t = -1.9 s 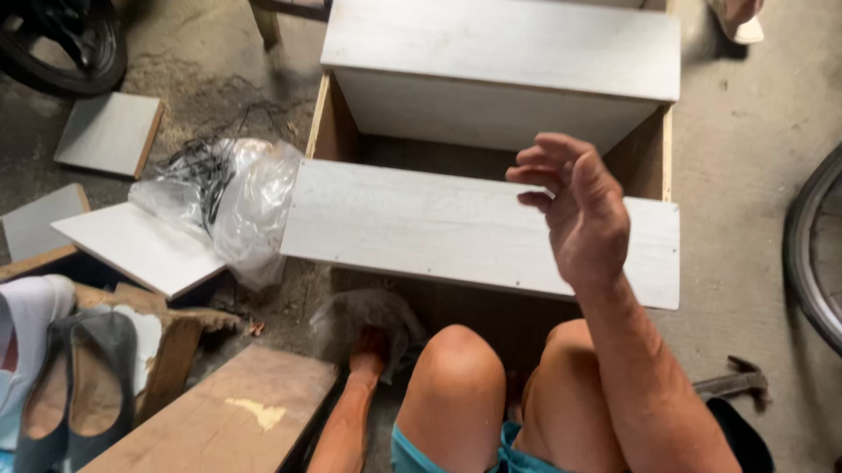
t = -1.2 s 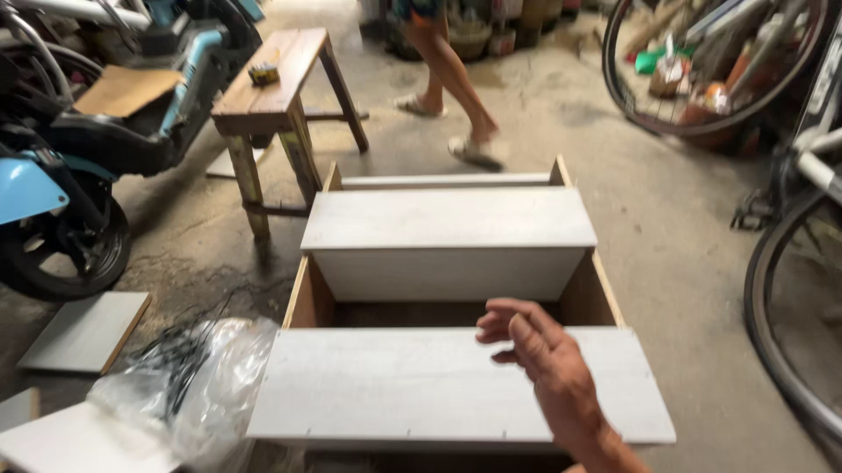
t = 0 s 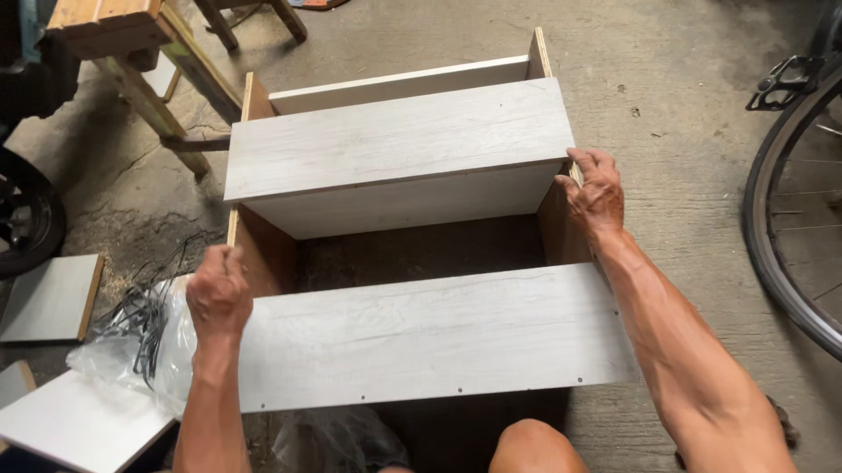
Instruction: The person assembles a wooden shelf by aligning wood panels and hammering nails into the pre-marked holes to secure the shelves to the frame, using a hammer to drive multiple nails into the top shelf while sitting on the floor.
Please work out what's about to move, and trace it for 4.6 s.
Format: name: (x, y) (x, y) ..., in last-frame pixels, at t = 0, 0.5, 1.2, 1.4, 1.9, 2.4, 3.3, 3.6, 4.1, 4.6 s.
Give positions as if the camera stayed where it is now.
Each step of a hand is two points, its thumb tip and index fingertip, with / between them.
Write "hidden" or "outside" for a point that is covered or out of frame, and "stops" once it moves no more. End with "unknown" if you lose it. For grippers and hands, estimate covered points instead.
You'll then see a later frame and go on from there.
left hand: (241, 252)/(238, 259) (259, 196)/(223, 187) (237, 190)/(219, 201) (245, 193)/(221, 209) (244, 195)/(218, 211) (237, 200)/(222, 192) (244, 201)/(224, 193) (241, 199)/(220, 206) (236, 201)/(218, 196) (230, 202)/(213, 210)
right hand: (560, 178)/(570, 154) (557, 164)/(561, 140) (564, 154)/(556, 136) (556, 161)/(551, 139) (551, 162)/(551, 140) (577, 163)/(577, 137) (569, 159)/(568, 147) (557, 150)/(567, 152) (553, 159)/(562, 150) (561, 156)/(565, 149)

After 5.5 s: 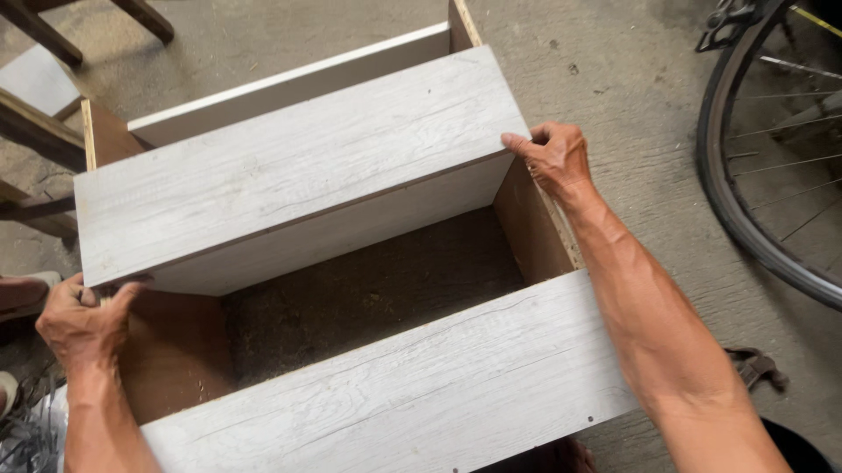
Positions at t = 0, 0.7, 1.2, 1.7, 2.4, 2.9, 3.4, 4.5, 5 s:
white wood-grain shelf panel: (297, 162) (302, 167) (304, 164) (300, 165) (307, 165) (302, 165) (299, 166) (289, 176) (297, 179)
claw hammer: (750, 372) (750, 372) (750, 372) (750, 372) (750, 372) (750, 372) (769, 392) (592, 101) (592, 109)
small metal nail: hidden (478, 137) (488, 127) (484, 138) (480, 141) (481, 138) (483, 144) (481, 150) (487, 158)
left hand: (123, 283)/(101, 303) (485, 113)/(481, 101) (485, 138)/(479, 134) (489, 147)/(483, 149) (485, 144)/(478, 147) (485, 149)/(481, 151) (483, 150)/(478, 155) (486, 162)/(481, 162) (488, 158)/(483, 157)
right hand: (504, 138)/(522, 149) (506, 143)/(525, 151) (501, 144)/(524, 151) (498, 145)/(520, 155) (555, 164)/(563, 156) (738, 356)/(797, 374) (734, 364)/(744, 376) (575, 156)/(586, 133) (558, 156)/(561, 151)

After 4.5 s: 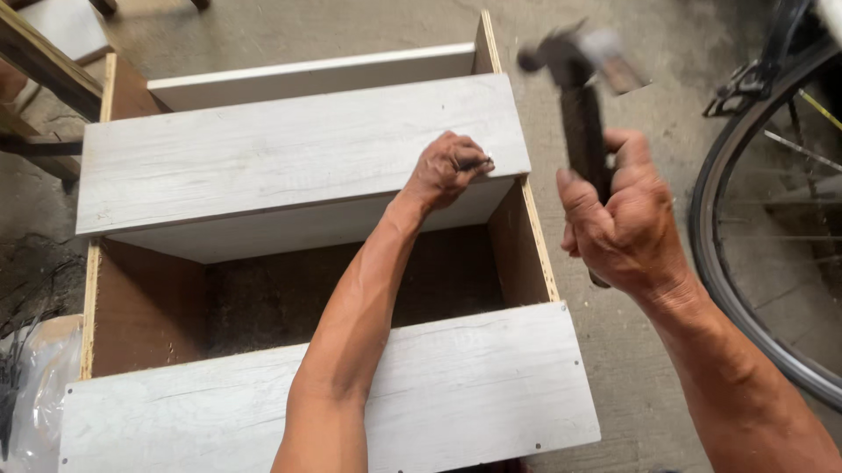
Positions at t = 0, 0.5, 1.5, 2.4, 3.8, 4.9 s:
white wood-grain shelf panel: (303, 151) (309, 155) (311, 140) (318, 139) (313, 142) (307, 141)
claw hammer: (583, 131) (578, 141) (610, 115) (632, 68) outside outside
left hand: (491, 173)/(486, 172) (493, 169)/(489, 168) (468, 184)/(472, 135) (467, 190)/(479, 141) (469, 191)/(501, 145) (470, 178)/(498, 143)
right hand: (568, 181)/(583, 162) (554, 178)/(559, 174) (579, 172)/(580, 173) (554, 227)/(566, 207) (581, 131)/(591, 125) (566, 147)/(591, 143)

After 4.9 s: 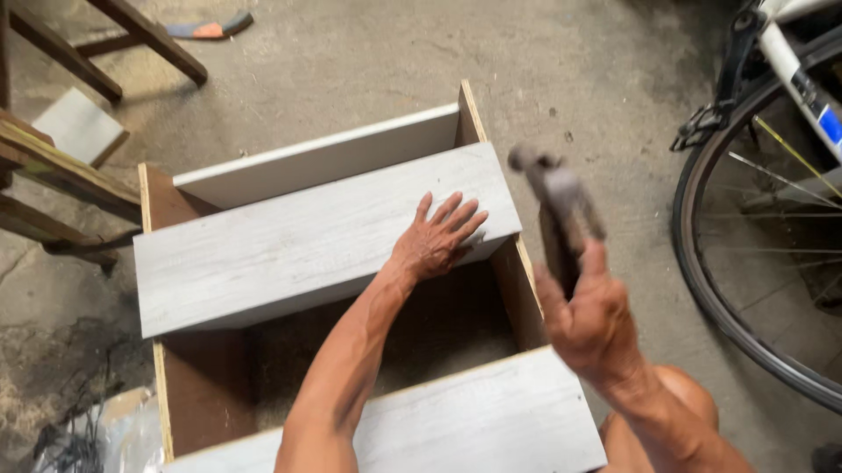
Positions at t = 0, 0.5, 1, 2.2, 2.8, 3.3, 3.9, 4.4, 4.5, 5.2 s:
claw hammer: (563, 236) (538, 246) (519, 267) (618, 230) (571, 255) (548, 217) (547, 223) (544, 226) (552, 227) (531, 209)
left hand: (468, 246)/(489, 215) (473, 249)/(476, 206) (474, 250)/(479, 207) (465, 247)/(471, 203) (463, 253)/(471, 210) stops
right hand: (544, 266)/(564, 252) (529, 281)/(528, 255) (516, 293)/(536, 279) (610, 226)/(594, 233) (555, 255)/(547, 263) (512, 226)/(535, 220) (515, 232)/(531, 227) (513, 240)/(530, 232) (516, 240)/(532, 232) (496, 237)/(537, 222)

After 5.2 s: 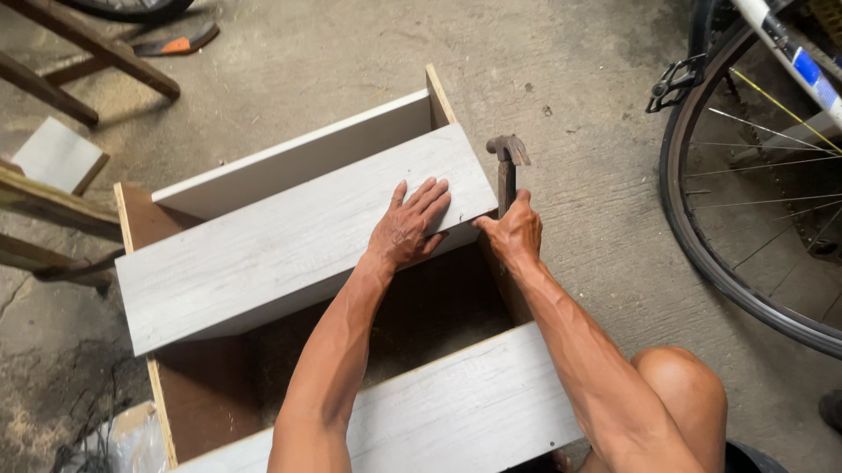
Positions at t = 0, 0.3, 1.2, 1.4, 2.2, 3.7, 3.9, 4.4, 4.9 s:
white wood-grain shelf panel: (305, 235) (300, 242) (334, 239) (332, 231) (337, 220) (334, 223) (335, 221) (324, 226) (317, 229)
claw hammer: (507, 188) (522, 220) (513, 187) (519, 188) (523, 184) (521, 185) (522, 185) (523, 180) (518, 179)
left hand: (443, 238)/(446, 195) (443, 237)/(448, 191) (440, 244)/(452, 197) (440, 243)/(453, 200) (150, 336)/(150, 334) (189, 340)/(159, 323) (175, 336)/(150, 319) (177, 338)/(157, 321) (156, 341)/(144, 332)
right hand: (475, 219)/(514, 201) (518, 233)/(542, 218) (486, 201)/(495, 193) (493, 201)/(516, 198) (498, 200)/(518, 201) (495, 202)/(518, 203) (497, 200)/(517, 201) (498, 196)/(516, 204) (494, 195)/(507, 193)

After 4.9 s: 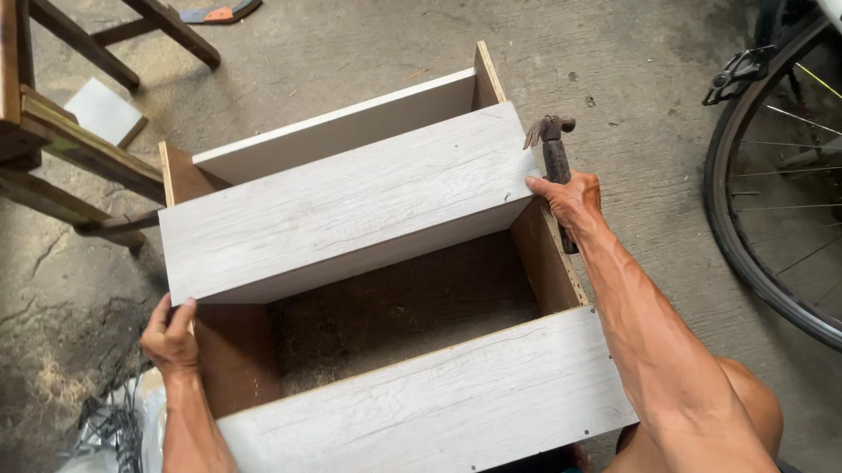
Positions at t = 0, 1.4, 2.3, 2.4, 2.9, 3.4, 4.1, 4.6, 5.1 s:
white wood-grain shelf panel: (351, 202) (346, 207) (335, 211) (332, 213) (340, 220) (344, 217) (340, 216) stops
claw hammer: (556, 168) (555, 179) (527, 246) (560, 218) (633, 188) (726, 244) (545, 234) (560, 220) (538, 222)
left hand: (187, 298)/(175, 288) (471, 229)/(477, 187) (464, 229)/(471, 186) (465, 229)/(473, 186) (463, 234)/(470, 192) (467, 235)/(472, 192) (465, 241)/(474, 196) (460, 231)/(469, 187) (460, 233)/(471, 188)
right hand: (530, 183)/(543, 182) (534, 195)/(552, 208) (513, 261)/(518, 267) (534, 231)/(538, 221) (587, 230)/(587, 223) (611, 240)/(613, 245) (527, 257)/(531, 249) (529, 243)/(535, 245) (519, 243)/(526, 231)

